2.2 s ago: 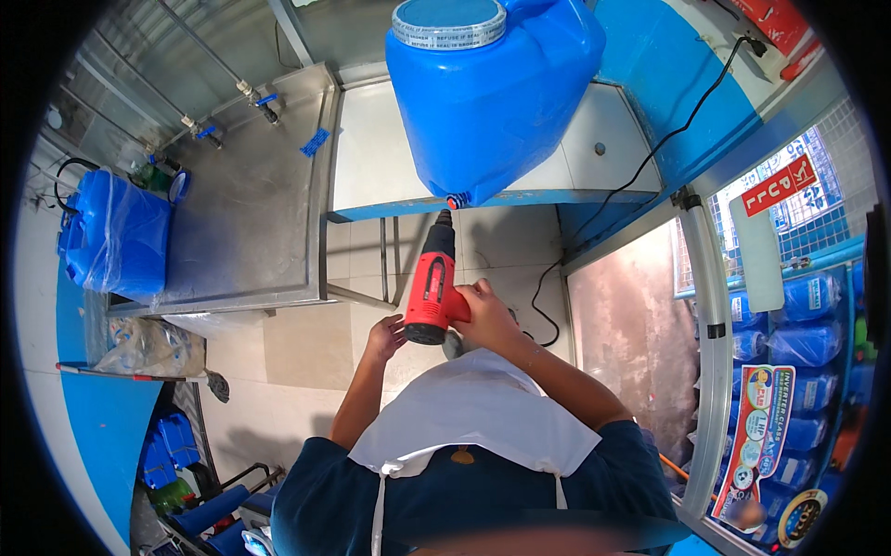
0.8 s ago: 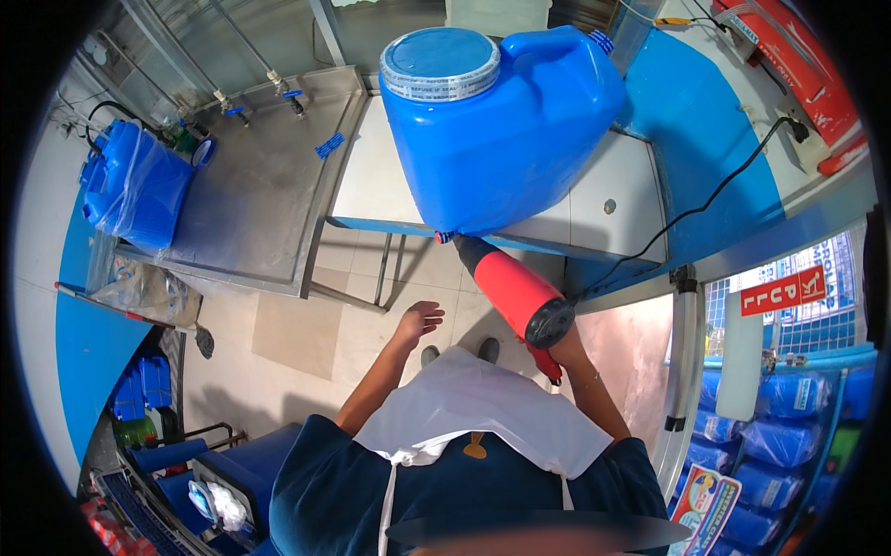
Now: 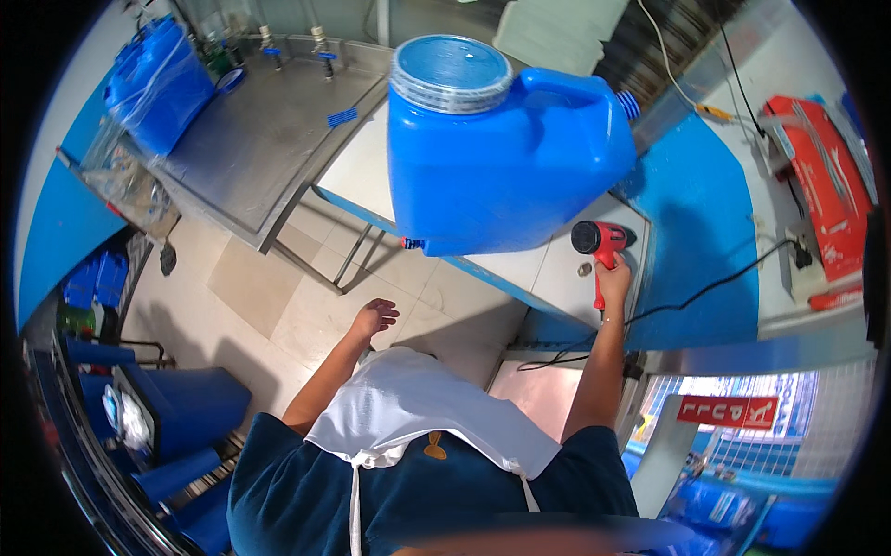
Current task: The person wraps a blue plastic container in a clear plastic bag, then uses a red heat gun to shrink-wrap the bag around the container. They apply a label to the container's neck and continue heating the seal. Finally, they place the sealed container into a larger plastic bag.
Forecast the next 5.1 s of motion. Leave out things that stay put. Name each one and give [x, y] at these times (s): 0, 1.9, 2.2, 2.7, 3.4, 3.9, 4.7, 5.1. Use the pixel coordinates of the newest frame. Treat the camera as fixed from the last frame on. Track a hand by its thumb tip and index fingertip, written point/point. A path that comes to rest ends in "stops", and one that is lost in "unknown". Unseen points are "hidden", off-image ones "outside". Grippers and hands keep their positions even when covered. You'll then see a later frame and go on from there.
red heat gun: [599, 246] hidden hidden hidden hidden hidden [518, 260] [518, 260]
clear plastic bag: hidden hidden hidden [191, 200] [134, 222] [124, 225] [144, 236] [223, 277]
left hand: [387, 308]/[394, 306] [166, 325]/[169, 322] [153, 300]/[156, 299] [157, 252]/[159, 251] [122, 205]/[129, 201] [116, 238]/[120, 240] [130, 223]/[134, 231] [98, 205]/[107, 195]
right hand: [596, 262]/[609, 254] [194, 219]/[196, 223] [210, 215]/[215, 223] [194, 218]/[196, 221] [141, 224]/[147, 218] [138, 196]/[137, 203] [155, 236]/[164, 226] [238, 257]/[243, 249]

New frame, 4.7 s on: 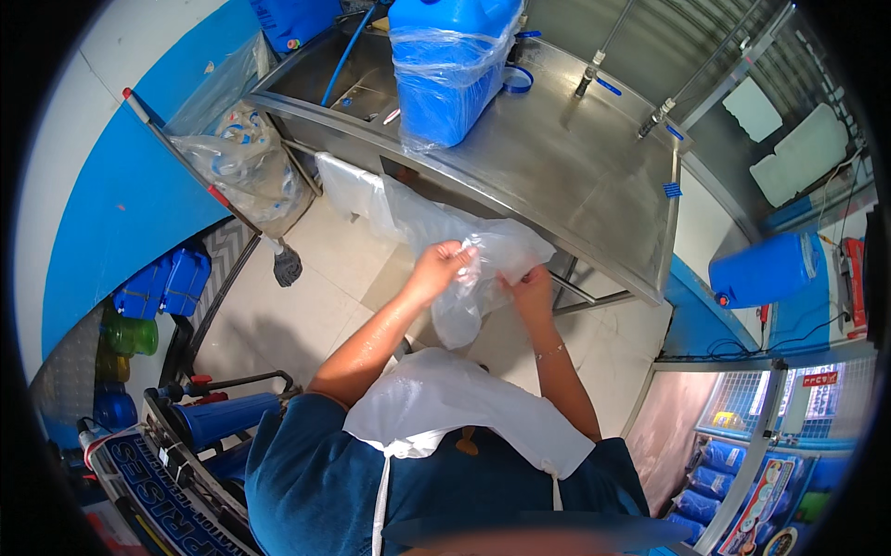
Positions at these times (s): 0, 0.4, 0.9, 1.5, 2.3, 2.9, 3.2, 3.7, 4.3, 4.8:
clear plastic bag: [487, 271] [542, 318] [536, 301] [519, 322] [482, 333] [482, 273] [512, 260] [565, 306] [560, 308] [556, 292]
clear plastic bag: [425, 229] [404, 241] [381, 280] [396, 273] [448, 240] [437, 220] stops
left hand: [470, 249]/[473, 263] [341, 193]/[370, 181] [301, 278]/[298, 270] [399, 209]/[403, 217] [428, 192]/[419, 184] [480, 283]/[480, 285] [489, 246]/[494, 250] [559, 304]/[558, 308] [529, 223]/[548, 237] [515, 266]/[519, 245]
right hand: [502, 272]/[510, 259] [589, 302]/[582, 291] [613, 324]/[615, 320] [585, 306]/[580, 308] [517, 345]/[515, 347] [494, 270]/[496, 265] [539, 269]/[536, 267] [599, 326]/[588, 322] [615, 361]/[631, 363] [613, 314]/[621, 306]

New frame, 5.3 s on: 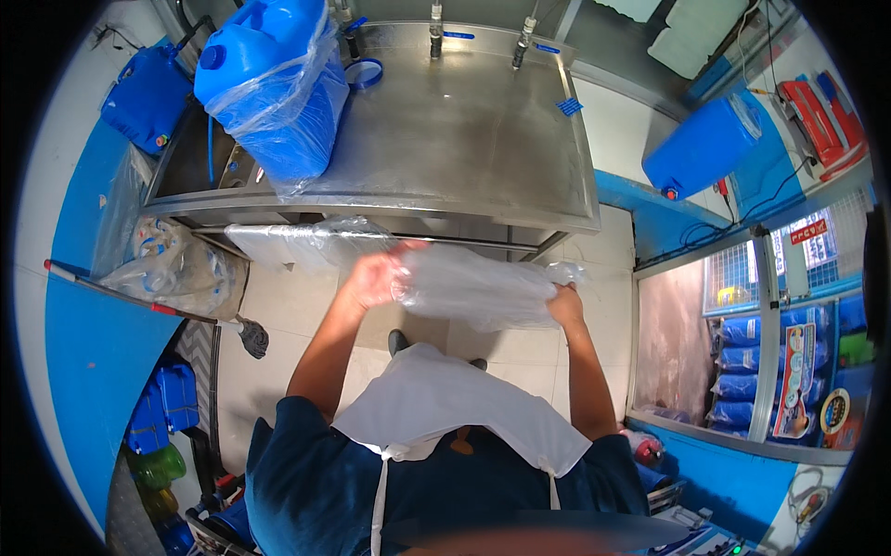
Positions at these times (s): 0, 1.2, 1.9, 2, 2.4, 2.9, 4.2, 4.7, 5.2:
blue water container with sealed lid: [702, 146] [702, 146] [702, 146] [702, 146] [702, 146] [706, 138] [722, 133] stops
clear plastic bag: [480, 286] [637, 318] [675, 266] [660, 270] [666, 254] [676, 189] [715, 147] [658, 141] [635, 144]
left hand: [404, 284]/[408, 255] [636, 251]/[640, 251] [628, 235]/[634, 228] [626, 238]/[631, 230] [643, 216]/[644, 213] [699, 194]/[680, 157] [718, 116]/[719, 119] [676, 93]/[679, 100] [591, 97]/[594, 86]
right hand: [544, 298]/[549, 280] [661, 365]/[659, 368] [697, 308]/[712, 297] [681, 313]/[691, 299] [695, 263]/[686, 258] [737, 113]/[736, 103] [720, 181]/[719, 163] [664, 172]/[655, 168] [670, 191]/[670, 178]

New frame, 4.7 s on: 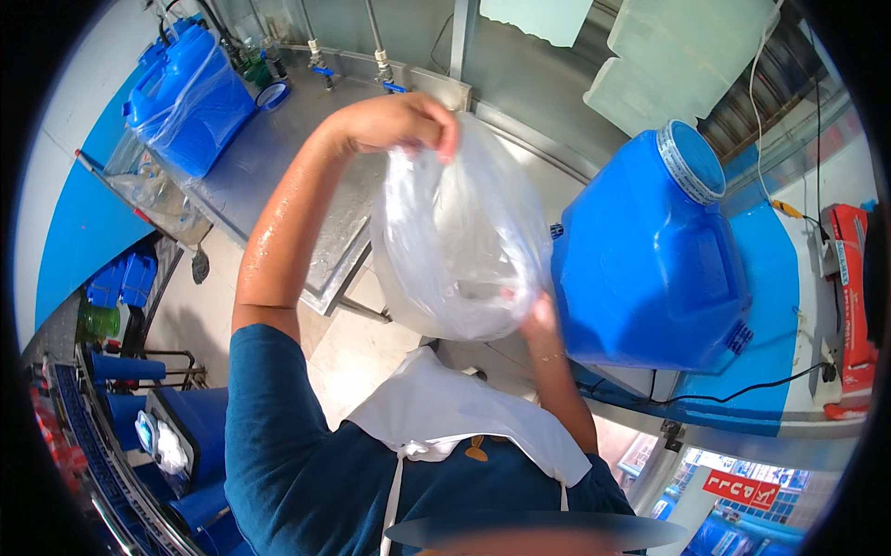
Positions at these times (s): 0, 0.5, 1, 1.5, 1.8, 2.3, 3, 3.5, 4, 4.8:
blue water container with sealed lid: [647, 257] [647, 257] [647, 257] [647, 257] [647, 257] [647, 257] [647, 257] [647, 257] [649, 256] [668, 256]
clear plastic bag: [459, 234] [494, 236] [495, 235] [494, 250] [499, 254] [491, 247] [495, 237] [488, 226] [484, 229] [491, 231]
left hand: [434, 151]/[439, 163] [450, 154]/[474, 140] [454, 149]/[475, 143] [485, 156]/[506, 156] [486, 176]/[506, 164] [430, 230]/[450, 225] [447, 286]/[461, 285] [533, 246]/[549, 227] [542, 242]/[545, 227] [570, 313]/[560, 301]
right hand: [526, 285]/[513, 274] [522, 315]/[541, 298] [555, 334]/[553, 325] [512, 206]/[500, 188] [513, 199]/[522, 186] [516, 200]/[527, 194] [518, 290]/[515, 288] [725, 232]/[736, 213] [714, 249]/[726, 229] [746, 231]/[750, 228]

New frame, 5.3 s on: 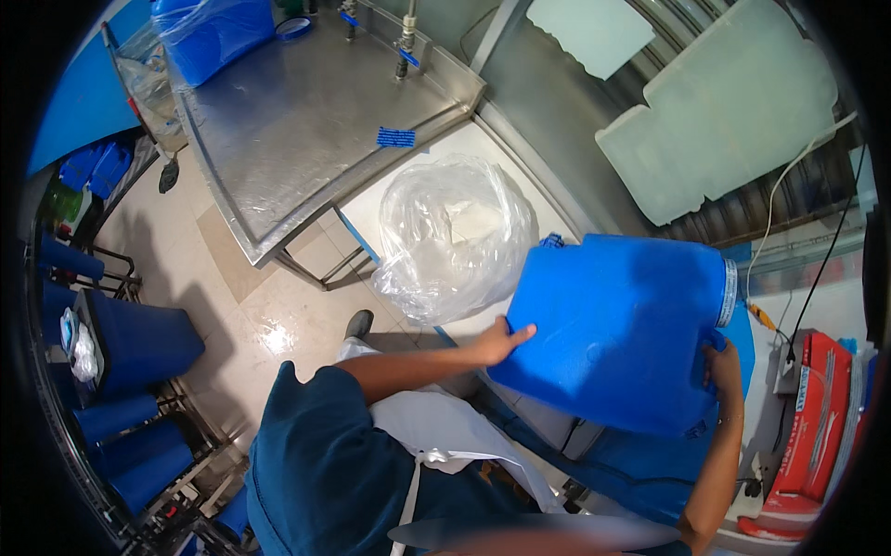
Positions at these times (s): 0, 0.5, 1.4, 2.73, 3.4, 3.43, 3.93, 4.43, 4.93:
blue water container with sealed lid: [617, 331] [604, 324] [581, 322] [539, 224] [545, 211] [546, 210] [540, 167] [533, 155] [543, 184]
clear plastic bag: [454, 236] [454, 236] [448, 228] [437, 237] [436, 251] [436, 251] [436, 260] [431, 250] [429, 252]
left hand: [534, 327]/[507, 324] [519, 300]/[510, 279] [448, 333]/[448, 306] [461, 362]/[480, 345] [451, 230]/[469, 237] [454, 236]/[474, 241] [467, 229]/[484, 236] [475, 215]/[490, 213] [465, 233]/[472, 237]
right hand: [706, 346]/[705, 345] [713, 359]/[714, 347] [696, 374]/[699, 365] [641, 155]/[646, 150] [637, 186]/[648, 180] [636, 187]/[647, 180] [614, 159]/[626, 153] [595, 131]/[604, 129] [626, 190]/[635, 182]

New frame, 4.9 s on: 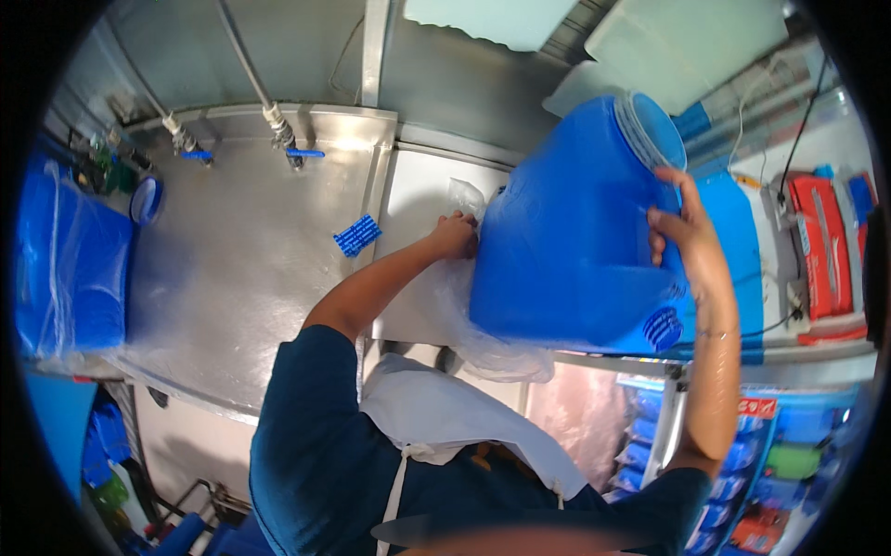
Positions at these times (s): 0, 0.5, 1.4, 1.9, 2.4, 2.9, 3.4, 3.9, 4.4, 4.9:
blue water container with sealed lid: [574, 234] [575, 221] [587, 291] [587, 313] [596, 299] [590, 277] [556, 233] [543, 242] [562, 215] [562, 215]
clear plastic bag: [459, 299] [450, 277] [450, 277] [445, 279] [461, 277] [455, 290] [449, 298] [452, 347] hidden hidden
left hand: [467, 254]/[474, 251] [518, 341]/[480, 271] [474, 360]/[474, 299] [472, 225]/[474, 218] [505, 180]/[504, 182] [522, 158]/[522, 153] [477, 116]/[487, 109] [370, 366]/[378, 360] [206, 406]/[206, 395] unknown
right hand: [654, 213]/[655, 196] [641, 208]/[646, 212] [647, 400]/[672, 371] [642, 428]/[668, 400] [639, 426]/[668, 389] [664, 370]/[690, 336] [639, 230]/[644, 223] [639, 238]/[651, 188] [194, 292]/[174, 272] [130, 145]/[140, 131]

